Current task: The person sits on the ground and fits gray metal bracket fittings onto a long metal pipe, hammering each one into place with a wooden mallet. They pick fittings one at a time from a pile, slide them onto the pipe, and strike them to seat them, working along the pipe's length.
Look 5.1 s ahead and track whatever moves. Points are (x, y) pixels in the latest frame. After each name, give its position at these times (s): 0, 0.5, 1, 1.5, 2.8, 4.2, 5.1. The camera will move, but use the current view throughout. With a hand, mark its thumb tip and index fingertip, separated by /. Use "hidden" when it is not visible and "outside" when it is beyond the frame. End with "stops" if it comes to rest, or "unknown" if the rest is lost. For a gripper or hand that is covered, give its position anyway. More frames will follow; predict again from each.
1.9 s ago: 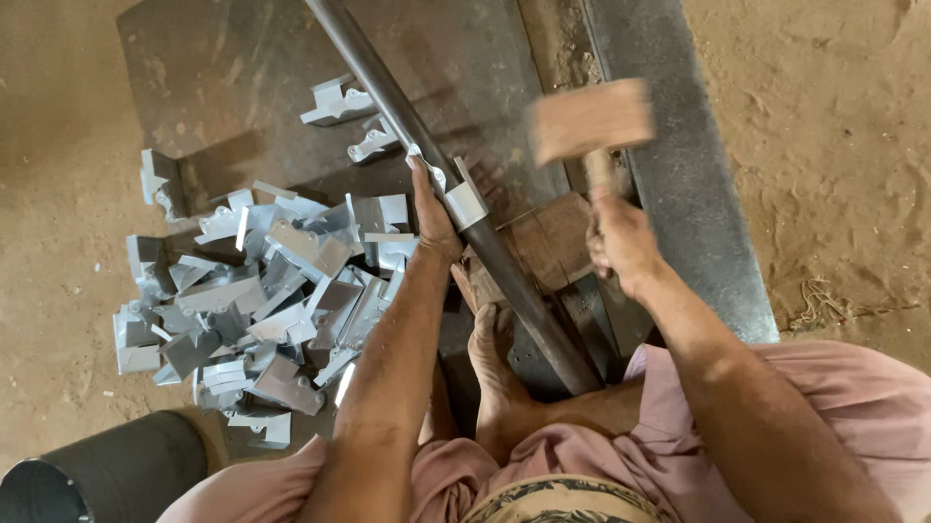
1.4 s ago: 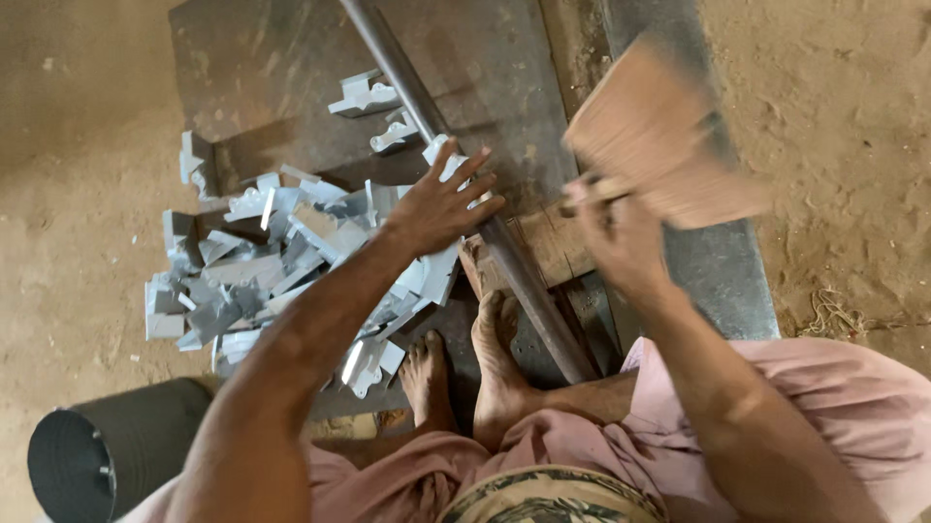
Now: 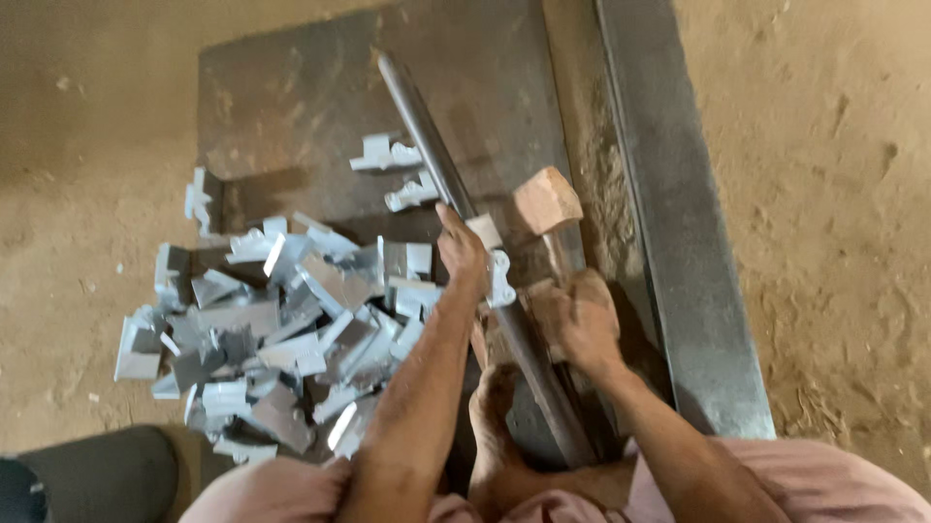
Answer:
wooden mallet: (548, 202) (612, 201) (553, 184) (529, 263) (511, 238) (602, 186) (584, 307)
gray metal bracket: (492, 259) (493, 251) (500, 232) (444, 160) (611, 250) stops
gray metal bracket: (412, 193) (412, 193) (412, 193) (412, 193) (412, 193) (490, 230) (492, 231)
left hand: (443, 206)/(464, 215) (444, 205)/(481, 216) (458, 195)/(500, 195) (445, 149)/(444, 173) unknown
right hand: (560, 288)/(567, 286) (584, 284)/(598, 263) (566, 287)/(578, 284) (563, 343)/(587, 338) (546, 313)/(556, 319) (611, 311)/(617, 318) (585, 345)/(602, 330)

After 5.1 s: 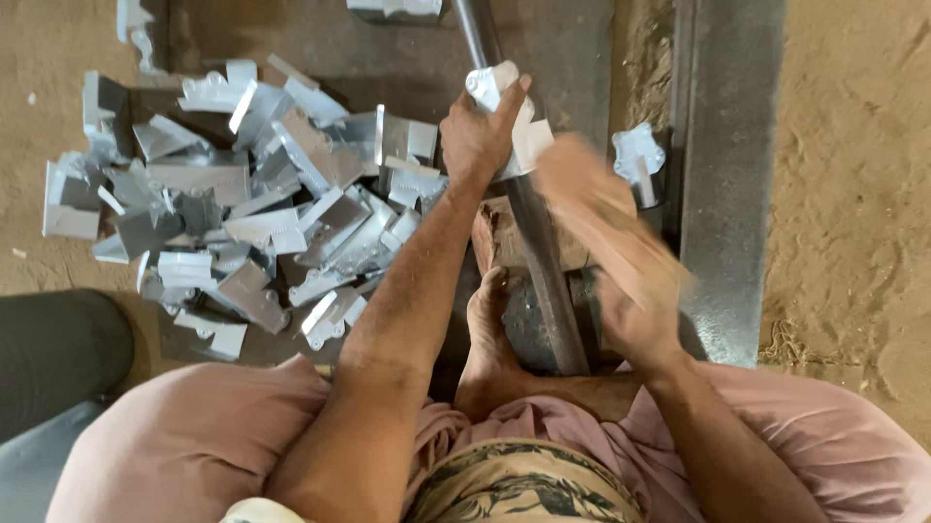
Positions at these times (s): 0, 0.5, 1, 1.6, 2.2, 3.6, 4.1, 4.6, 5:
wooden mallet: (608, 218) (685, 124) (811, 185) (758, 100) (663, 110) (685, 76) (621, 91) (574, 99) (596, 61)
gray metal bracket: (509, 119) (508, 121) (497, 134) (492, 131) (486, 138) (407, 137) (478, 146) (471, 152) (470, 149)
left hand: (524, 83)/(491, 95) (508, 76)/(448, 87) (494, 78)/(471, 112) (479, 76)/(495, 107) (460, 86)/(503, 107) (392, 83)/(386, 67) (437, 70)/(429, 106) (427, 71)/(444, 105) (426, 82)/(465, 95)
right hand: (602, 259)/(621, 245) (646, 226)/(646, 231) (661, 223)/(643, 241) (663, 189)/(627, 218) (628, 191)/(602, 222) (640, 160)/(613, 194) (581, 196)/(580, 196) (557, 188)/(569, 192) (567, 193)/(571, 196)

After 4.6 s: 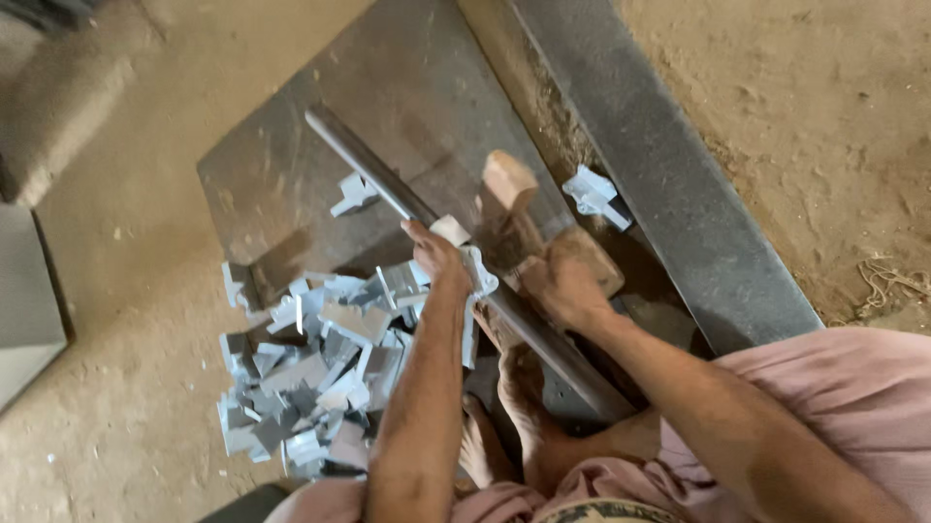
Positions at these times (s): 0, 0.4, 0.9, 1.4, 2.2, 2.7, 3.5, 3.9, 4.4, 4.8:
wooden mallet: (509, 183) (506, 150) (473, 206) (530, 196) (516, 241) (517, 234) (539, 259) (525, 238) (568, 165) (669, 86)
gray metal bracket: (465, 257) (465, 254) (485, 234) (493, 238) (553, 164) (564, 206) stops
gray metal bracket: (354, 195) (354, 195) (354, 195) (354, 195) (354, 195) (336, 215) (447, 224) (456, 214) (467, 232) (467, 232)
left hand: (405, 221)/(437, 230) (411, 227)/(446, 216) (457, 214)/(475, 202) (455, 230)/(481, 233) (338, 113)/(319, 98) (319, 206)/(318, 195) (451, 190)/(445, 199) (456, 188)/(440, 207) (445, 193)/(444, 217) (435, 201)/(453, 216)
right hand: (535, 254)/(552, 249) (543, 255)/(554, 252) (540, 263)/(557, 260) (578, 265)/(600, 251) (574, 304)/(594, 291) (575, 292)/(595, 281) (573, 293)/(589, 277) (581, 277)/(606, 271) (607, 255)/(618, 251) (631, 223)/(633, 235)

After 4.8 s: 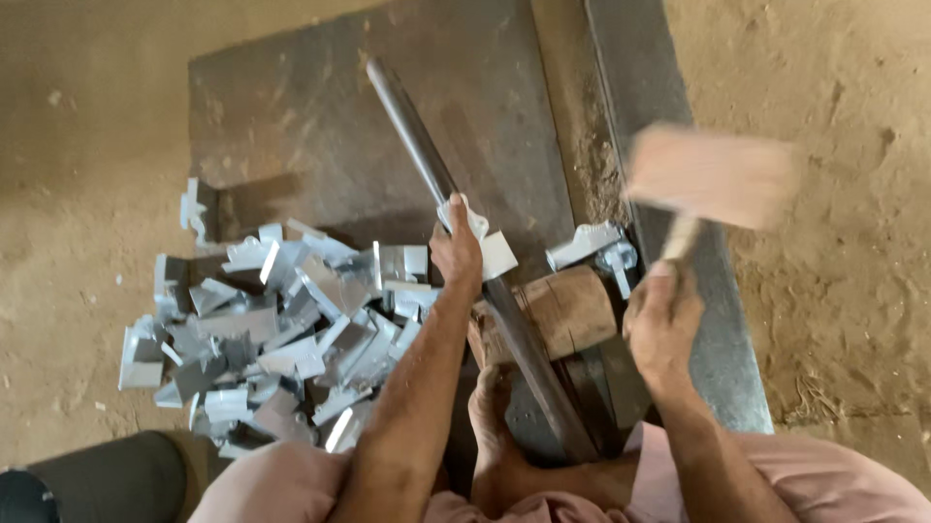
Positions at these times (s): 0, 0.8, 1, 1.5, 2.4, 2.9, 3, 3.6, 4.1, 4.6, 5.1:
wooden mallet: (708, 176) (594, 206) (633, 186) (537, 236) (701, 169) (537, 181) (537, 196) (601, 151) (504, 192) (581, 174) (490, 205)
gray metal bracket: (479, 238) (474, 235) (470, 236) (467, 244) (442, 229) (448, 244) (470, 238) (465, 244) (461, 243) (466, 229) (471, 234)
left hand: (456, 196)/(460, 216) (439, 198)/(468, 208) (437, 202)/(470, 214) (428, 207)/(478, 201) (468, 275)/(486, 260) (442, 214)/(421, 210) (461, 201)/(433, 203) (421, 193)/(446, 210) (419, 200)/(452, 207) (436, 203)/(466, 209) (445, 205)/(476, 212)
right hand: (634, 283)/(627, 294) (610, 270)/(617, 254) (602, 274)/(604, 266) (583, 288)/(581, 278) (659, 250)/(674, 256) (555, 275)/(557, 282) (560, 283)/(563, 283) (559, 264)/(565, 268) (538, 271)/(544, 283) (552, 276)/(554, 279) (540, 284)/(561, 285)

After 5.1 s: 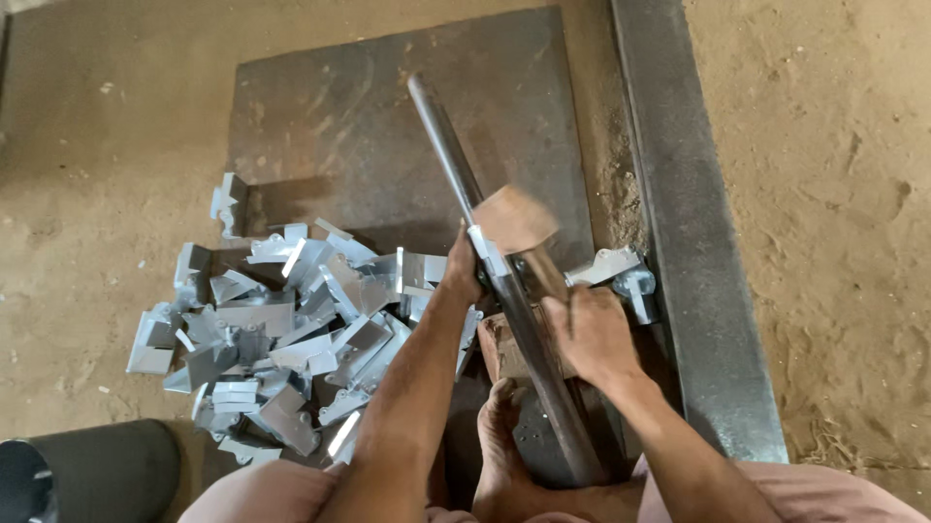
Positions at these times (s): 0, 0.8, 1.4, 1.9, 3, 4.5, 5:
wooden mallet: (515, 221) (528, 279) (523, 270) (608, 173) (553, 270) (563, 244) (617, 225)
gray metal bracket: (489, 253) (551, 91) (632, 224) stops
gray metal bracket: (422, 270) (422, 270) (382, 253) (448, 213) (492, 227) (489, 242) (490, 249)
left hand: (468, 221)/(497, 229) (501, 96)/(487, 46) (375, 291)/(379, 290) (411, 188)/(427, 191) (506, 217)/(479, 213) (480, 206)/(496, 224) (468, 211)/(508, 223)
right hand: (559, 302)/(579, 306) (566, 350)/(587, 352) (563, 335)/(581, 339) (607, 289)/(610, 298) (584, 331)/(608, 332) (609, 297)/(603, 292) (603, 291)/(602, 298)

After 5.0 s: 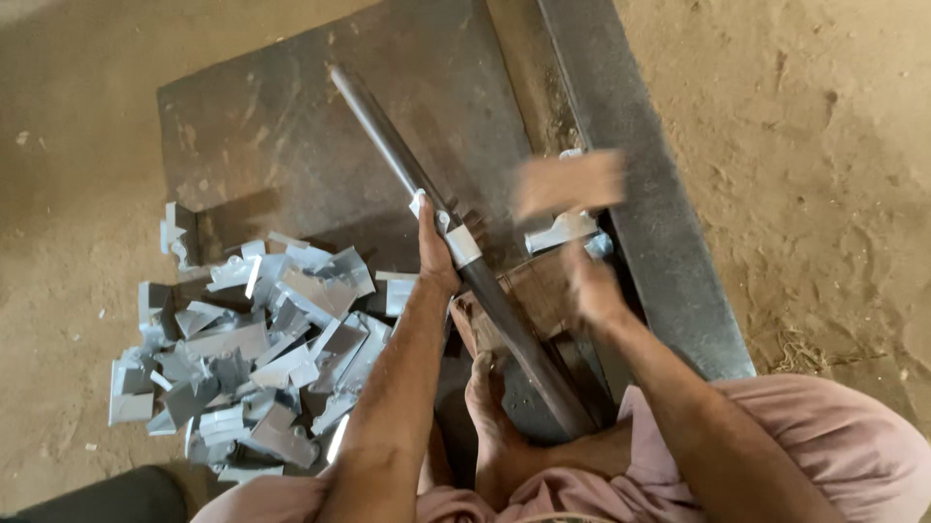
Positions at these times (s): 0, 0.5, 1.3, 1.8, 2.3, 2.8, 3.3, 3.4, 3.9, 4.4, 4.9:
wooden mallet: (569, 183) (525, 212) (603, 149) (532, 158) (552, 176) (519, 178) (557, 183) (498, 190) (596, 196) (602, 144) (577, 142)
gray metal bracket: (447, 230) (451, 238) (386, 265) (470, 250) (467, 249) (457, 252) (454, 240) (455, 238) (460, 240) (416, 178) (397, 156)
left hand: (420, 196)/(464, 201) (427, 200)/(442, 203) (383, 237)/(363, 225) (441, 197)/(421, 216) (406, 203)/(431, 227) (399, 208)/(429, 219) (412, 214)/(450, 220) (418, 212)/(455, 218) (462, 204)/(479, 202) (415, 188)/(432, 201) (456, 329)/(440, 306)
right hand: (566, 249)/(569, 257) (561, 258)/(569, 297) (592, 217)/(585, 253) (553, 255)/(558, 258) (533, 262)/(543, 263) (531, 264)/(540, 265) (542, 257)/(559, 254) (536, 259)/(553, 260) (547, 272)/(548, 266) (595, 230)/(593, 253) (576, 232)/(577, 255)

